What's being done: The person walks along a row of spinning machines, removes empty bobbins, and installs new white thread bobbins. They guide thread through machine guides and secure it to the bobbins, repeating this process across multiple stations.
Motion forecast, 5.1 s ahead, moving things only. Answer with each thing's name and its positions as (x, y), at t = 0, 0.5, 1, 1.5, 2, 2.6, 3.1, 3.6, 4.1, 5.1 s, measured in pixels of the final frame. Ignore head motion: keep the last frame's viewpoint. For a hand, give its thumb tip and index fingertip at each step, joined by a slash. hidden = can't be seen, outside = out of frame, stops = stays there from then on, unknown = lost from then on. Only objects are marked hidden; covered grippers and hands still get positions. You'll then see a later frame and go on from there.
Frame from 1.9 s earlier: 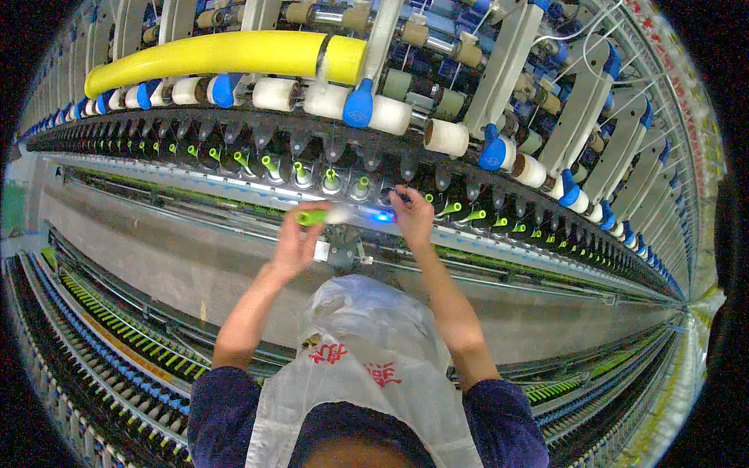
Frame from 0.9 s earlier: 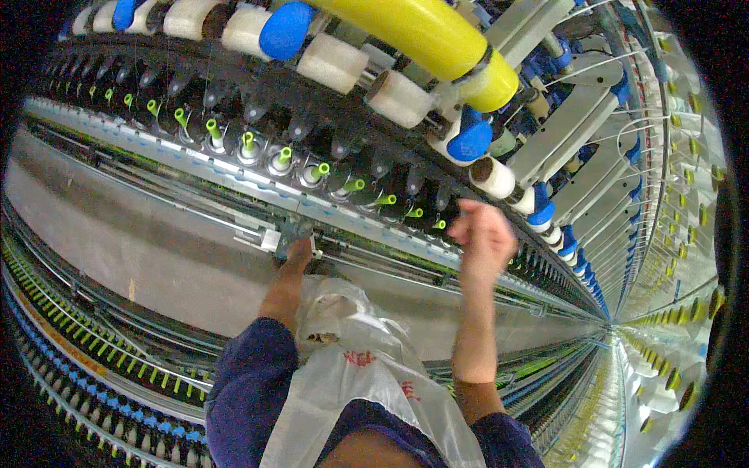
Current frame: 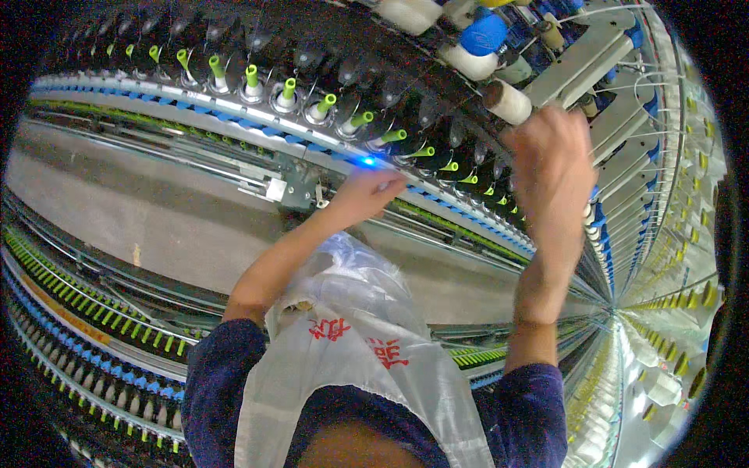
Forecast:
green spindle bobbin with white yarn: (390, 138) (390, 138) (526, 207) (513, 198) (466, 212) (244, 172) (263, 157) (433, 148) (402, 146) (402, 146)
left hand: (400, 189)/(402, 185) (402, 197)/(403, 172) (516, 193)/(514, 169) (499, 178)/(510, 147) (473, 194)/(468, 175) (255, 193)/(248, 170) (268, 161)/(265, 146) (437, 157)/(440, 143) (351, 173)/(352, 181) (485, 146)/(477, 137)
right hand: (522, 142)/(521, 136) (348, 211)/(348, 211) (476, 212)/(478, 198) (507, 223)/(486, 203) (476, 179)/(470, 192) (444, 189)/(440, 180) (393, 168)/(396, 153) (503, 145)/(481, 141) (568, 178)/(542, 175) (544, 101)/(556, 96)

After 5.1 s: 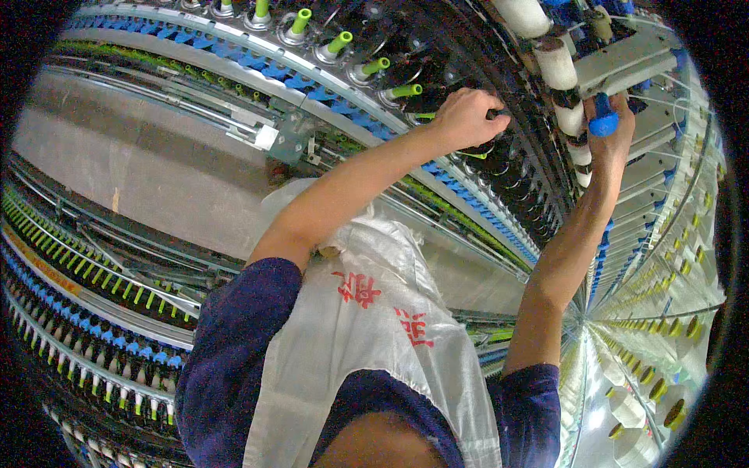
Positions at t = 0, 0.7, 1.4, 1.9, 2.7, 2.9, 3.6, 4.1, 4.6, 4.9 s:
left hand: (507, 120)/(499, 110) (394, 187)/(383, 181) (347, 182)/(333, 175) (150, 252)/(151, 248) (28, 267)/(34, 264) unknown
right hand: (578, 90)/(589, 89) (497, 106)/(501, 92) (371, 122)/(381, 92) (85, 251)/(78, 239) unknown

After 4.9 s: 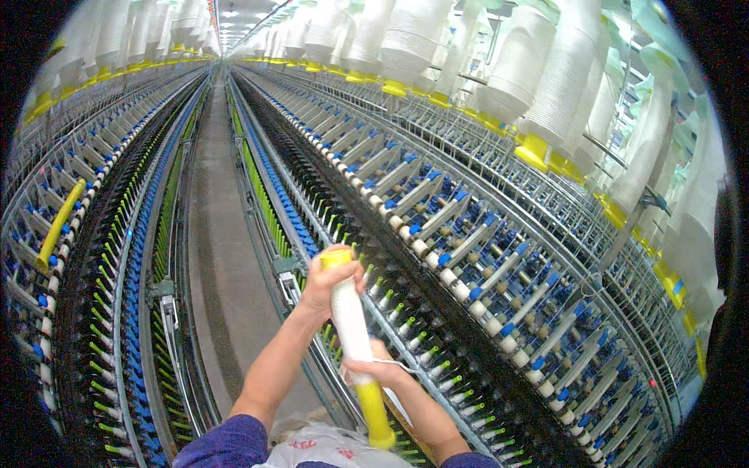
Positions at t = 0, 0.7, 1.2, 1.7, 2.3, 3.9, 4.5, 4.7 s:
nearly empty yellow roving bobbin: (355, 342) (371, 311) (341, 327) (243, 363) (136, 361) (128, 367) hidden hidden
left hand: (355, 265)/(352, 252) (350, 382)/(350, 358) (330, 378)/(313, 337) (263, 419)/(250, 369) (158, 414)/(127, 384) (156, 426)/(132, 404) (65, 350)/(62, 335) (158, 423)/(159, 424)
right hand: (347, 369)/(339, 348) (389, 294)/(370, 272) (430, 265)/(387, 235) (318, 277)/(257, 254) (123, 355)/(65, 272) (82, 268)/(87, 227) (92, 378)/(72, 359) (73, 292)/(52, 249)

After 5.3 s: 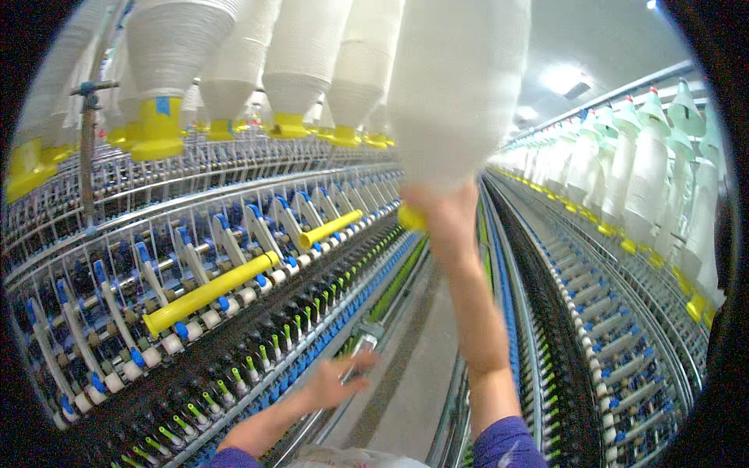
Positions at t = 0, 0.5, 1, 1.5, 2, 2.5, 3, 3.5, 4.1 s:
full white roving bobbin on yellow tube: (454, 88) (528, 340) outside hidden hidden hidden hidden hidden hidden
left hand: (365, 386)/(367, 355) (495, 393)/(495, 363) unknown
right hand: (409, 187)/(421, 163) (470, 439)/(494, 420) outside unknown

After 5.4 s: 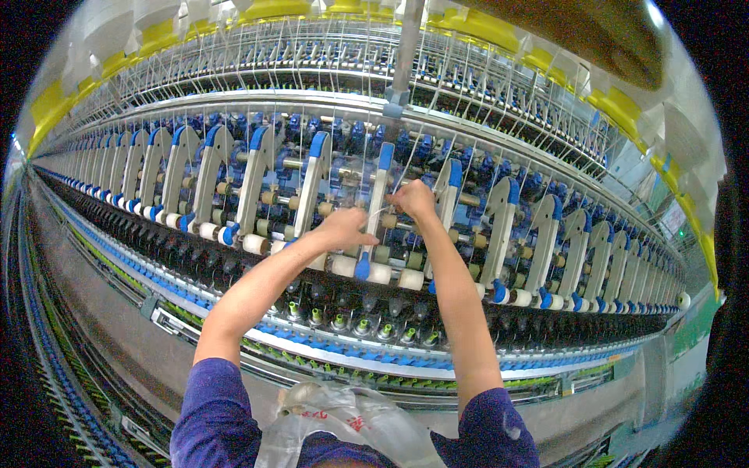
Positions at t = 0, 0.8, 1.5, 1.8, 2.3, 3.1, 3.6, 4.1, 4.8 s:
left hand: (376, 242)/(359, 226) outside/(347, 450) (165, 408)/(170, 416) (143, 374)/(146, 380) (60, 304)/(62, 309) (69, 322)/(71, 326) (45, 278)/(46, 280) (47, 281)/(48, 283) (37, 245)/(38, 247)
right hand: (388, 197)/(398, 203) (285, 189)/(304, 172) (151, 335)/(154, 331) (94, 311)/(96, 310) (82, 290)/(86, 289) (51, 260)/(53, 259) (73, 251)/(76, 250) (59, 238)/(60, 238) (60, 228)/(60, 227)

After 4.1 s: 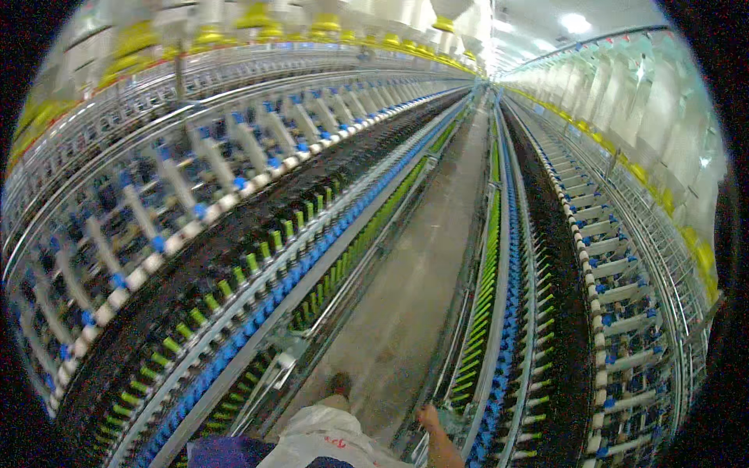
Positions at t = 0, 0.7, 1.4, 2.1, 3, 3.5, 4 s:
nearly empty yellow roving bobbin: hidden hidden hidden hidden hidden (441, 51) (443, 69)
left hand: (267, 431)/(264, 434) (404, 244)/(400, 247) (421, 199)/(418, 203) (432, 170)/(430, 173) (455, 116)/(454, 118) (436, 60)/(435, 58) (435, 66)/(432, 62)
right hand: (416, 408)/(418, 411) (456, 342)/(458, 346) (472, 222)/(474, 224) (481, 188)/(482, 190) (476, 157)/(478, 159) (452, 71)/(450, 69) (455, 73)/(451, 72)

